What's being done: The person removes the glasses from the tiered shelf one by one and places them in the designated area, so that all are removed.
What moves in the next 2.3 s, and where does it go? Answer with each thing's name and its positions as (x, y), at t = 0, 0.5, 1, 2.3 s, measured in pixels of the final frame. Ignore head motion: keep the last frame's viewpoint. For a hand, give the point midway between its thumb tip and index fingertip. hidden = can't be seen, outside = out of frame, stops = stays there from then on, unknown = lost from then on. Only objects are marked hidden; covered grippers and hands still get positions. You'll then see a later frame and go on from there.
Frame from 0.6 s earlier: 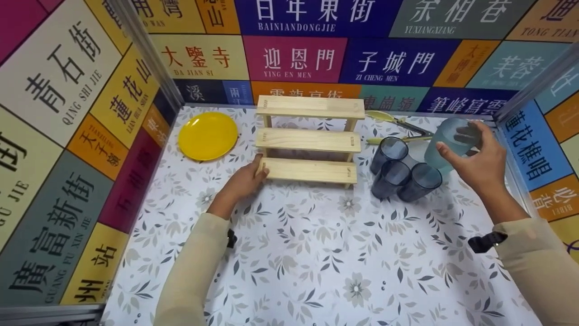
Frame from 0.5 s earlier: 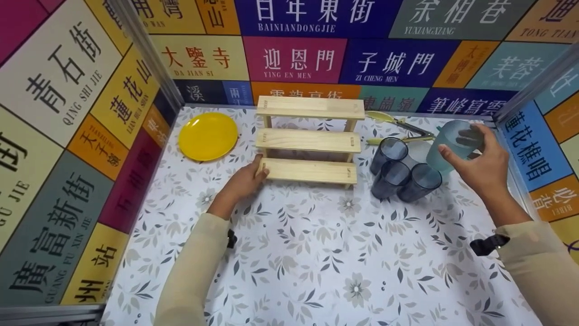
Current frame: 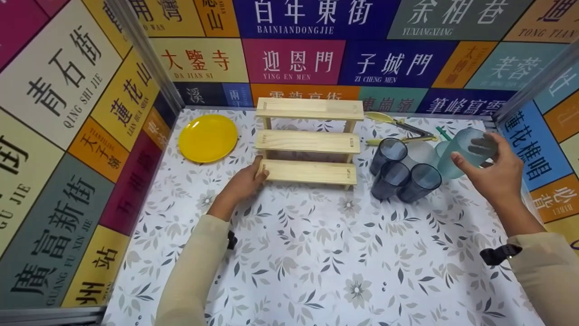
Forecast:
translucent teal cup: (464, 154) (469, 159) (464, 167) (455, 185)
right hand: (471, 140) (475, 147) (470, 154) (460, 173)

